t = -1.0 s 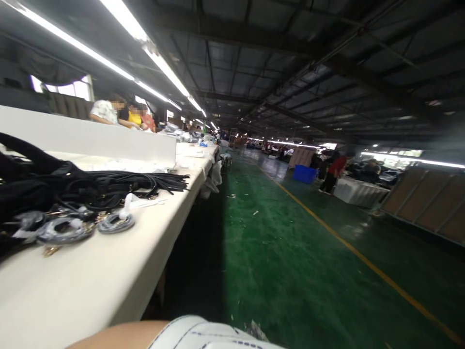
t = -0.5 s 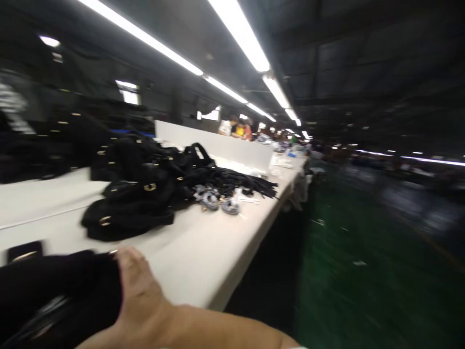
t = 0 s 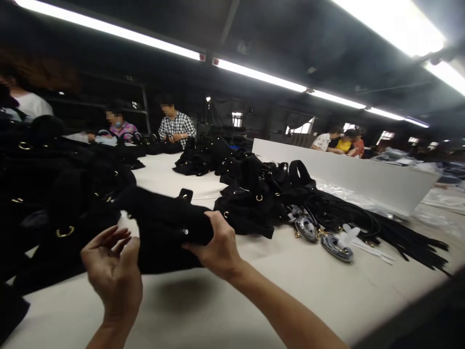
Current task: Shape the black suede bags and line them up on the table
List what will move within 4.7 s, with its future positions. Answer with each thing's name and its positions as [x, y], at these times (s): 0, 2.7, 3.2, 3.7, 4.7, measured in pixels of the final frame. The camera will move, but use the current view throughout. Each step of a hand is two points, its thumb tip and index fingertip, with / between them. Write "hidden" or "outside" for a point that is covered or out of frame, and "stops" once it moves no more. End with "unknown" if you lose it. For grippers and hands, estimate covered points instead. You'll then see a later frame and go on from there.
black suede bag with gold hardware: [166, 231] [86, 244] stops
black suede bag with gold hardware: hidden [222, 158] [214, 156] [185, 117] [223, 323]
right hand: [183, 243]/[201, 216] [228, 167]/[227, 166] [214, 151]/[213, 147] [201, 117]/[207, 125] outside

